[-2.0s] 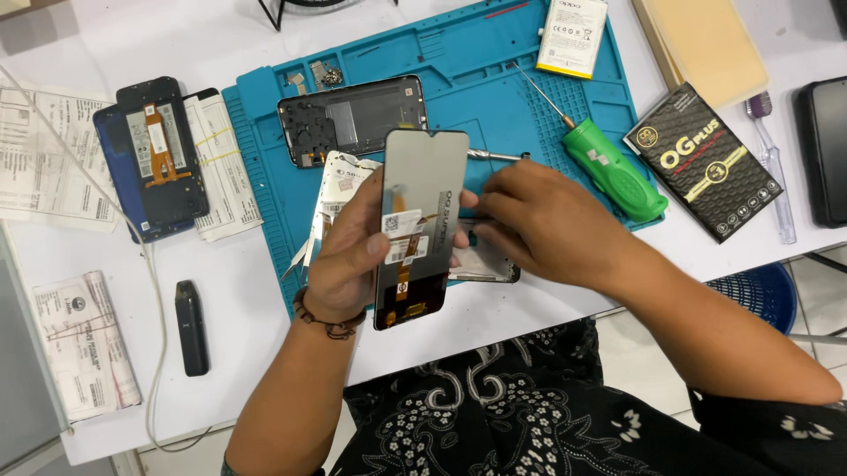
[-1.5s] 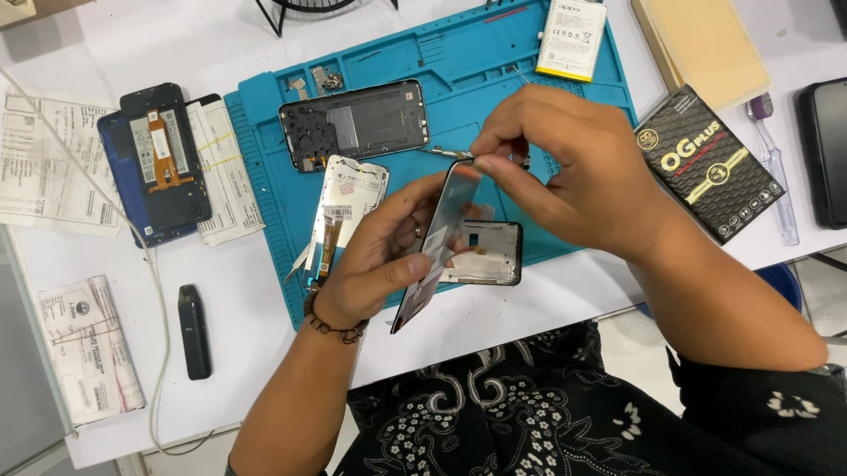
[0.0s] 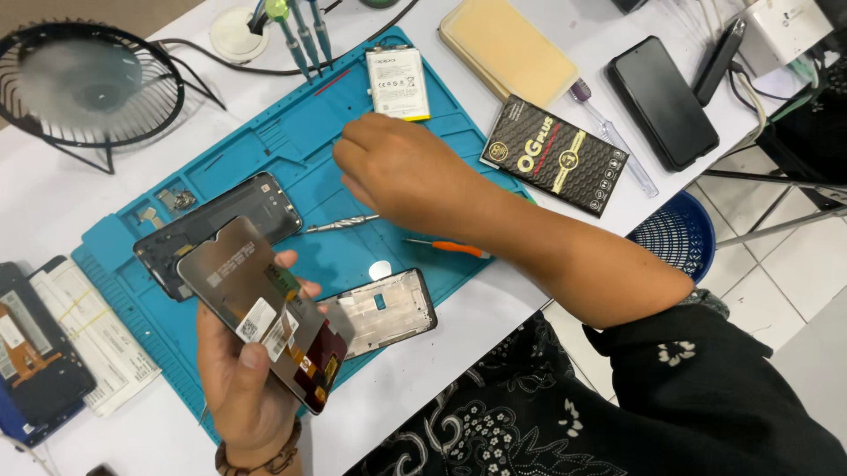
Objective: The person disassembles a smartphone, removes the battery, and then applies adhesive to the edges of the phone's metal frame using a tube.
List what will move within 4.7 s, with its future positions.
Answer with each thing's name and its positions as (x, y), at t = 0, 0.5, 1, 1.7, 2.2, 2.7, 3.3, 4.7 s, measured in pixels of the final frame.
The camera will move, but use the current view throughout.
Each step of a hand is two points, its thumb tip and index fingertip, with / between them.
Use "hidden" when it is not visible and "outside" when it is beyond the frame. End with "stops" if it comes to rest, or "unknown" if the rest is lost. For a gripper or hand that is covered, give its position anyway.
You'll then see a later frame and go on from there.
replacement screen with OG Plus film: (262, 312) (255, 303) (212, 304) (201, 310) (226, 275) (240, 275) (239, 286) (305, 160)
left hand: (254, 343)/(243, 259) (272, 341)/(217, 261) (217, 346)/(166, 264) (237, 349)/(144, 287) (214, 311)/(123, 293) (202, 313)/(165, 288) (245, 323)/(187, 310) (253, 431)/(199, 431)
right hand: (349, 177)/(359, 172) (324, 169)/(362, 173) (302, 243)/(333, 252) (301, 352)/(254, 288) (328, 296)/(285, 291) (348, 292)/(297, 272) (305, 320)/(239, 250) (309, 136)/(323, 117)

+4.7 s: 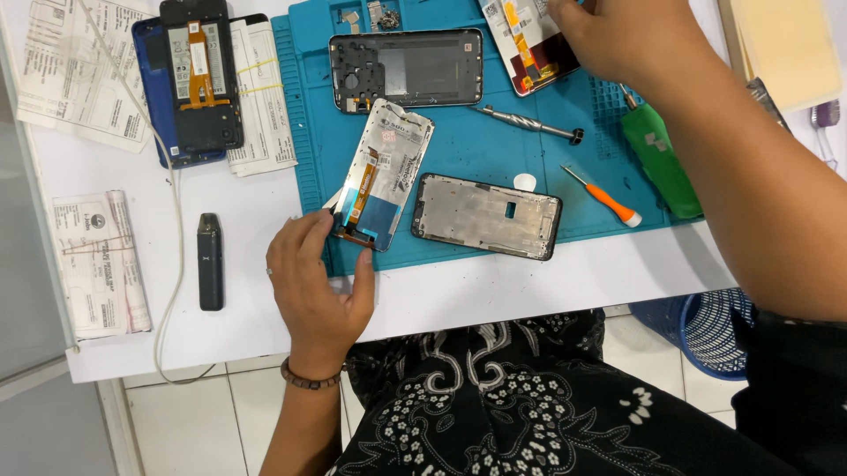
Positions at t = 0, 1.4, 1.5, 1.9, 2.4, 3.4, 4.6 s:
metal phone frame: (486, 217) (479, 219) (484, 218) (480, 220) (481, 225) (477, 248) (393, 207)
clear toothbrush with purple head: (828, 178) (828, 178) (828, 178) (823, 158) (742, 256) (497, 219) (476, 278)
left hand: (363, 252)/(328, 222) (395, 221)/(485, 174) (397, 218)/(485, 171) (397, 208)/(449, 136) (398, 219)/(453, 142) (376, 267)/(422, 155) (265, 262)/(291, 123)
right hand: (550, 11)/(565, 1) (495, 294)/(523, 208) (505, 292)/(534, 209) (815, 218)/(833, 196) (763, 261)/(736, 261) (551, 249)/(551, 248) (518, 281)/(532, 300)

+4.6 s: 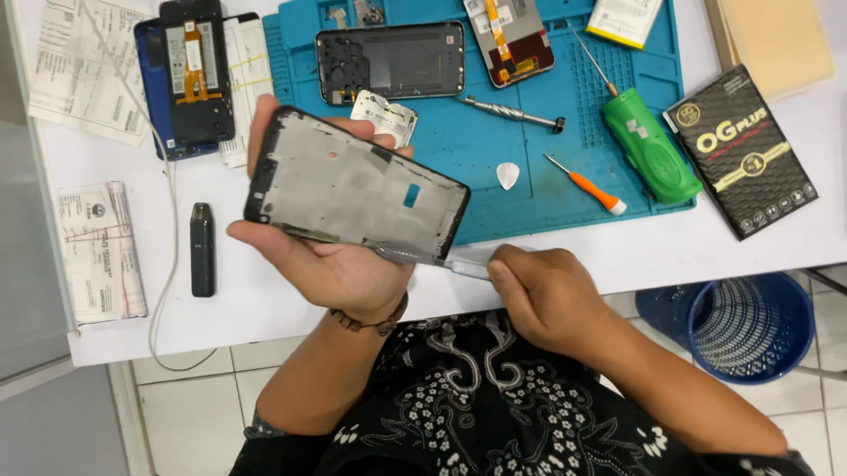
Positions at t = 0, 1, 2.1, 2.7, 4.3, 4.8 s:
metal phone frame: (357, 188) (337, 206) (410, 218) (486, 223) (464, 220) (464, 220)
old phone screen with silver and blue back: (384, 119) (384, 119) (384, 119) (384, 119) (354, 46) (336, 76)
clear toothbrush with purple head: (450, 264) (482, 255) (764, 84) (770, 122) stops
left hand: (231, 234)/(261, 108) (211, 250)/(252, 129) (346, 239)/(347, 148) (444, 263)/(391, 163) (373, 89)/(333, 9) (464, 226)/(435, 183)
right hand: (498, 272)/(513, 292) (529, 264)/(535, 272) (799, 128)/(811, 117) (493, 277)/(498, 183) (812, 314)/(791, 309) (795, 276)/(815, 276)

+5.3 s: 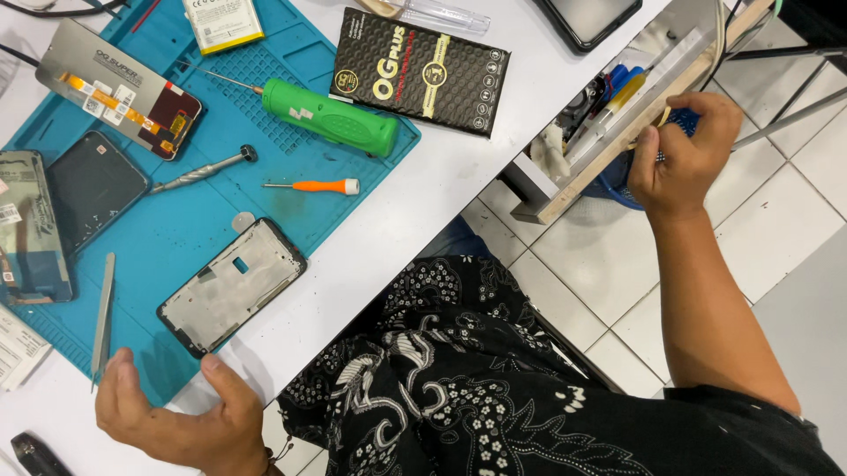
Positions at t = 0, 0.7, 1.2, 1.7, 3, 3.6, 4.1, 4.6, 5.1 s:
metal phone frame: (232, 287) (232, 287) (232, 287) (232, 287) (232, 287) (232, 287) (232, 287) (195, 297) (111, 431)
wooden desk drawer: (635, 116) (585, 148) stops
yellow T-7000 glue tube: (622, 95) (611, 97) (603, 98) (558, 189) (234, 364) (254, 310) (279, 256) (299, 237) (327, 234)
small white glue cap: hidden hidden (630, 96) hidden (251, 386) hidden hidden hidden (118, 360)
left hand: (202, 357)/(130, 362) (188, 362)/(112, 367) (170, 378)/(93, 389) (219, 403)/(170, 392) (144, 451)/(215, 410) (94, 402)/(153, 397) (104, 367)/(62, 361) (158, 375)/(65, 330) outside
right hand: (653, 124)/(658, 143) (555, 128)/(559, 121) (601, 102)/(609, 81) (585, 146)/(548, 128) (244, 399)/(222, 385) (262, 342)/(246, 312) (269, 275)/(267, 239) (291, 247)/(282, 210) (314, 243)/(306, 205)

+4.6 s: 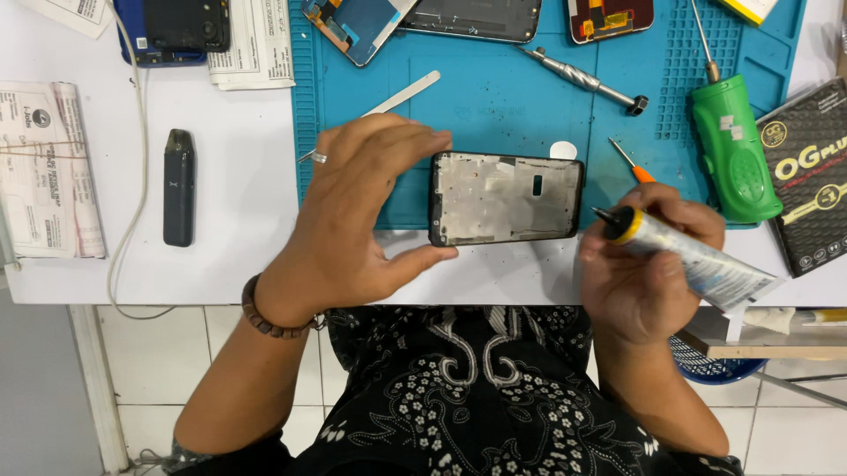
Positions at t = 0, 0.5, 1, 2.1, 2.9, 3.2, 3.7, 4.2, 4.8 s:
metal phone frame: (507, 198) (451, 290) (457, 316) (349, 328) (451, 359) (469, 373) (478, 374) (483, 374) (479, 364)
yellow T-7000 glue tube: (688, 258) (728, 284) (700, 271) (574, 207) stops
silver tweezers: (394, 100) (394, 100) (394, 100) (333, 140) (740, 255) (693, 283) (666, 333) (661, 351) (650, 355)
left hand: (461, 251)/(446, 145) (393, 262)/(477, 176) (389, 264)/(494, 204) (250, 276)/(347, 222) (378, 281)/(483, 254) (404, 302)/(507, 267) (406, 316)/(501, 277) (409, 348)/(498, 284) (410, 345)/(486, 279)
right hand: (669, 257)/(675, 213) (708, 280)/(718, 238) (670, 261)/(680, 224) (363, 123)/(353, 120) (754, 319)/(742, 281) (661, 303)/(673, 269) (598, 332)/(627, 302) (582, 338)/(611, 317) (570, 320)/(595, 307)

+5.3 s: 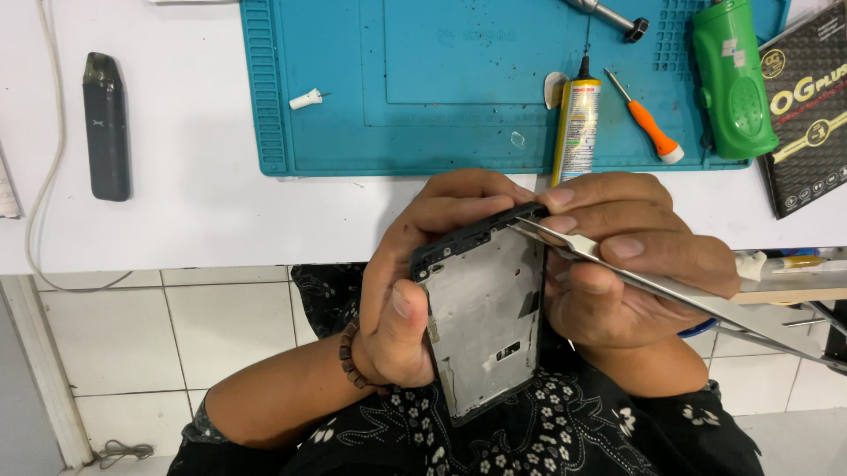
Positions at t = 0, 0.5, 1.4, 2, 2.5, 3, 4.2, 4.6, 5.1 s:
metal phone frame: (483, 312) (482, 311) (475, 299) (493, 329) (465, 338) (394, 352) (447, 234) (459, 257) (465, 255)
yellow T-7000 glue tube: (577, 130) (577, 130) (577, 130) (577, 130) (577, 130) (577, 130) (790, 137) (684, 154) (672, 165)
silver tweezers: (675, 294) (672, 289) (647, 293) (778, 284) (693, 167) (198, 70) (216, 26) stops
left hand: (407, 290)/(504, 212) (409, 288)/(496, 210) (407, 269)/(477, 200) (421, 300)/(505, 228) (380, 308)/(476, 233) (295, 330)/(410, 228) (375, 170)/(447, 122) (384, 188)/(465, 145) (394, 191)/(470, 143)
right hand: (596, 273)/(620, 250) (584, 259)/(596, 240) (579, 250)/(589, 235) (652, 217)/(581, 202) (601, 143)/(571, 191) (267, 27)/(278, 29) (652, 187)/(696, 126) (591, 207)/(608, 133) (570, 216)/(590, 148)

